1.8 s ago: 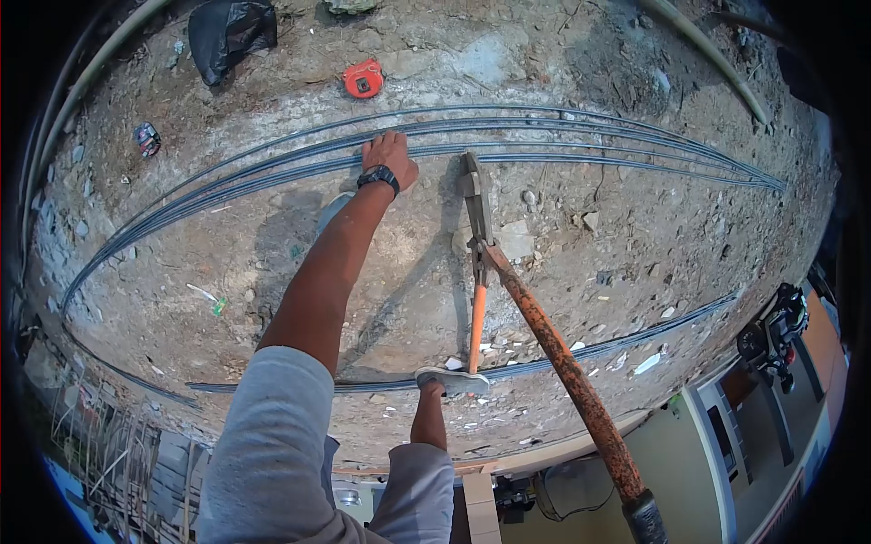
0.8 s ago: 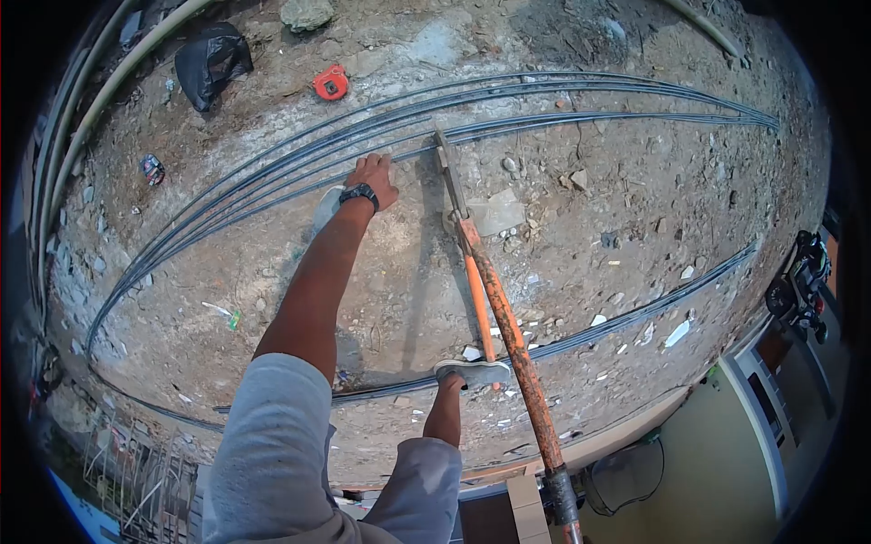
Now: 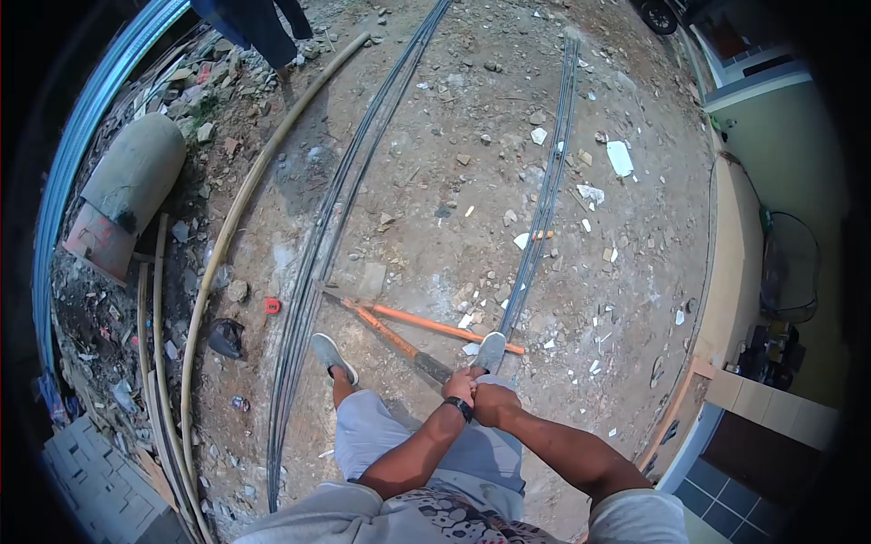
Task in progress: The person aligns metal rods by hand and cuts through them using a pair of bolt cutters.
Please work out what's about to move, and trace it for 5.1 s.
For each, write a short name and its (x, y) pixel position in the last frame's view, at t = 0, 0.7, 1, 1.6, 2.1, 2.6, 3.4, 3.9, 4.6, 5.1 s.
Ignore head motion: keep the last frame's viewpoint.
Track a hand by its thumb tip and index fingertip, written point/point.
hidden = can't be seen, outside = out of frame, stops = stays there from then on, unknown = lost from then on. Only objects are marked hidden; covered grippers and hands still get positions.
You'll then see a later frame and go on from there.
orange long-handled bolt cutters: (395, 337) (427, 333) (440, 328) (426, 331) (432, 335) (415, 333) (411, 328) (420, 335) (352, 330) (211, 334)
left hand: (469, 366)/(471, 368) (485, 362)/(487, 363) (483, 358)/(487, 360) (488, 365)/(494, 369) (489, 361)/(496, 365) (505, 356)/(505, 358) (492, 345)/(500, 356) (482, 342)/(487, 345) (421, 369)/(430, 378) (250, 292)/(262, 291)
right hand: (474, 406)/(479, 399) (505, 379)/(507, 380) (511, 373)/(510, 371) (521, 368)/(521, 366) (519, 370)/(519, 368) (515, 371)/(517, 367) (517, 374)/(525, 370) (513, 374)/(518, 373) (437, 417)/(435, 402) (152, 300)/(161, 298)

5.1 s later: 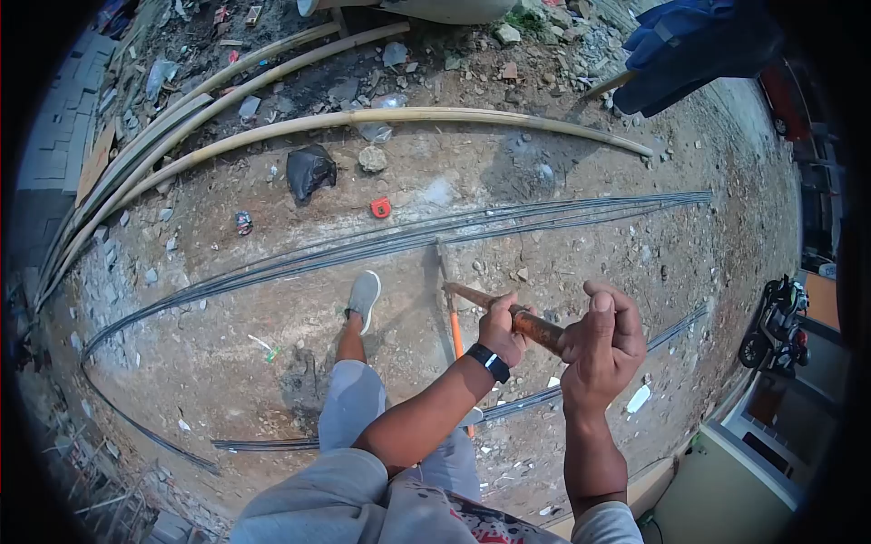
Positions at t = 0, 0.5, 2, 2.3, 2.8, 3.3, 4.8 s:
orange long-handled bolt cutters: (470, 296) (456, 271) hidden (465, 327) (498, 384) (480, 384) (464, 380)
left hand: (511, 290)/(517, 301) (402, 272)/(397, 265) unknown
right hand: (612, 311)/(594, 300) (670, 334)/(656, 326) unknown

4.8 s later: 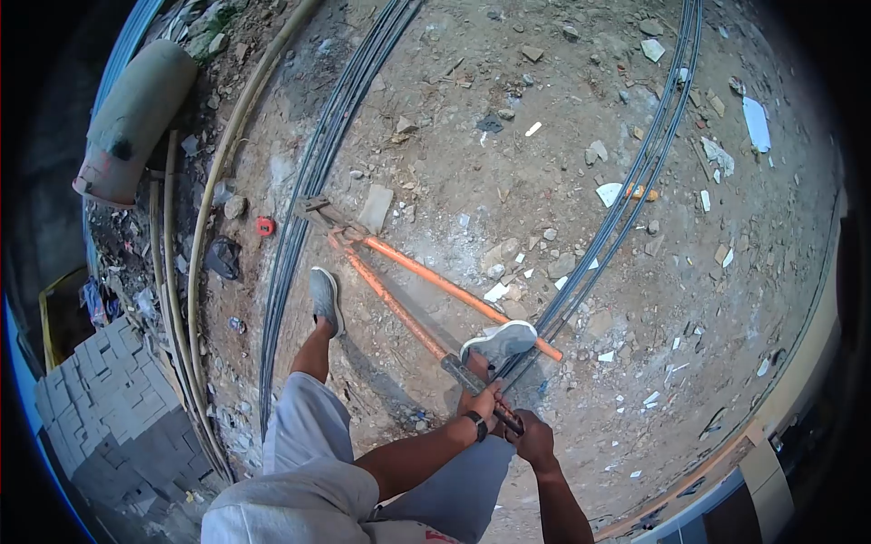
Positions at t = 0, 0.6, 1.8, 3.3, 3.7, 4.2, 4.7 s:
orange long-handled bolt cutters: (399, 310) (102, 291) hidden (264, 261) (208, 302) (313, 306) (325, 304)
left hand: (500, 378)/(496, 388) (145, 330)/(146, 351) unknown
right hand: (507, 428)/(514, 415) (67, 418)/(66, 403) unknown

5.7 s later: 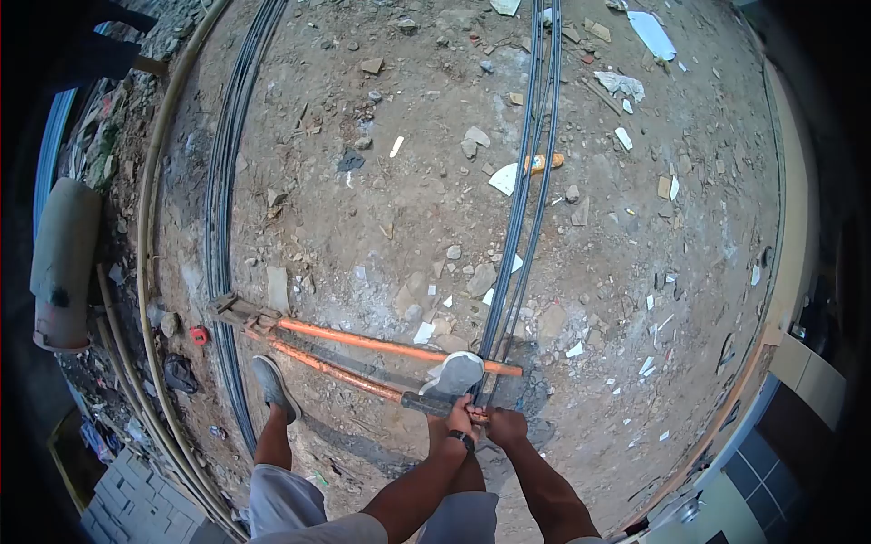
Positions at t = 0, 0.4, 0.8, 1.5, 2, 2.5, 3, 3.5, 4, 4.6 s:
orange long-handled bolt cutters: (347, 374) (270, 408) (85, 446) (128, 368) (231, 290) (214, 312) (213, 325) (274, 349) (309, 337) (170, 433)
bundle of long steel rods: (219, 272) (219, 272) (219, 272) (219, 272) (236, 317) (234, 316) (234, 316) (238, 320) (232, 322) (221, 270)
left hand: (466, 394)/(469, 399) (395, 468)/(420, 479) (123, 489)/(127, 503) (195, 365)/(202, 364) (217, 335)/(209, 329) (221, 342)/(214, 331) (222, 345)/(219, 334) (226, 340)/(224, 331) (225, 346)/(219, 335) (251, 530)/(263, 540)
right hand: (484, 424)/(489, 415) (433, 535)/(443, 523) unknown

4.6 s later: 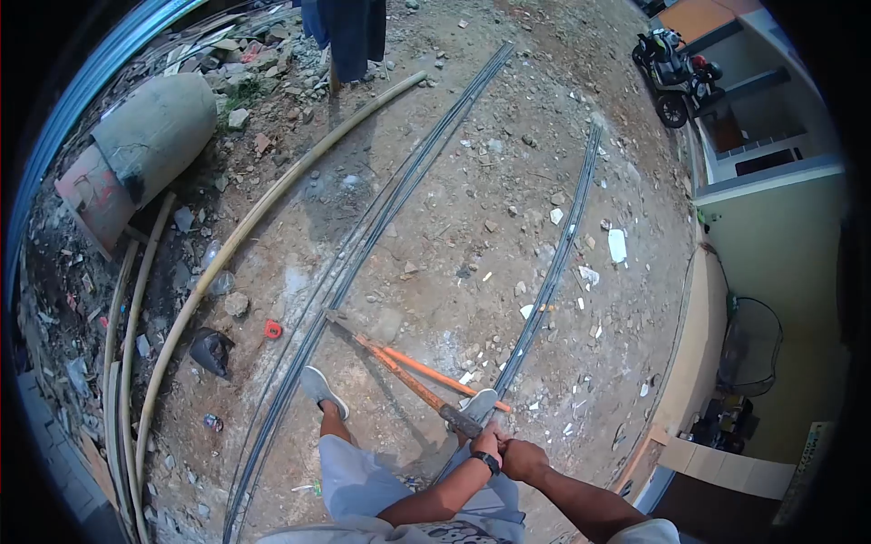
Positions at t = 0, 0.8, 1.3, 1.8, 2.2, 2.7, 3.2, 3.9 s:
orange long-handled bolt cutters: (412, 382) (458, 391) (465, 379) (454, 390) (446, 389) (455, 386) (457, 379) (447, 383)
left hand: (494, 420)/(495, 428) (495, 428)/(498, 434) (501, 411)/(502, 419) (490, 430)/(493, 436) (475, 433)/(478, 435) (496, 429)/(501, 431) (502, 410)/(504, 417) (493, 418)/(494, 421)
right hand: (500, 458)/(507, 458) (526, 448)/(524, 448) (534, 425)/(530, 425) (518, 438)/(515, 444) (519, 432)/(519, 441) (515, 437)/(514, 444) (519, 422)/(519, 425) (513, 425)/(512, 427)

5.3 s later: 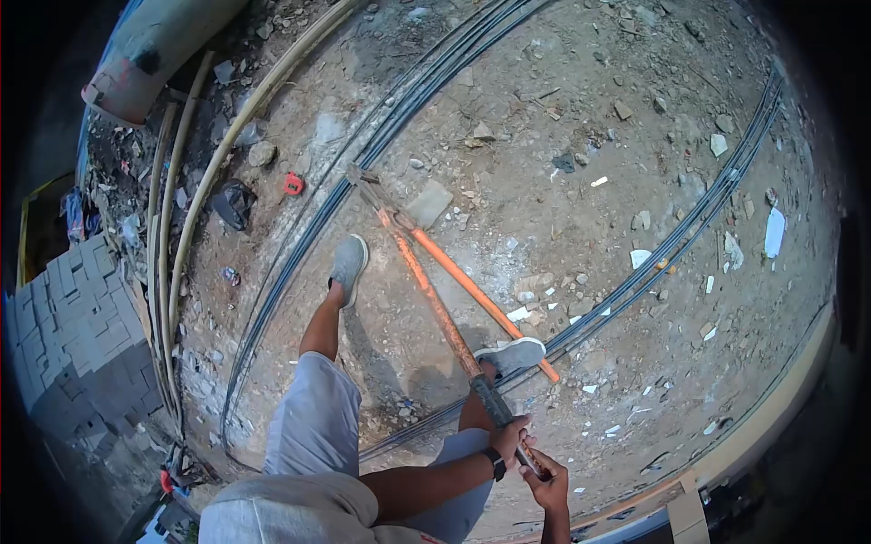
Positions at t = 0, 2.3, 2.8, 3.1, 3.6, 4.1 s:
orange long-handled bolt cutters: (435, 302) hidden hidden hidden (415, 252) (342, 318)

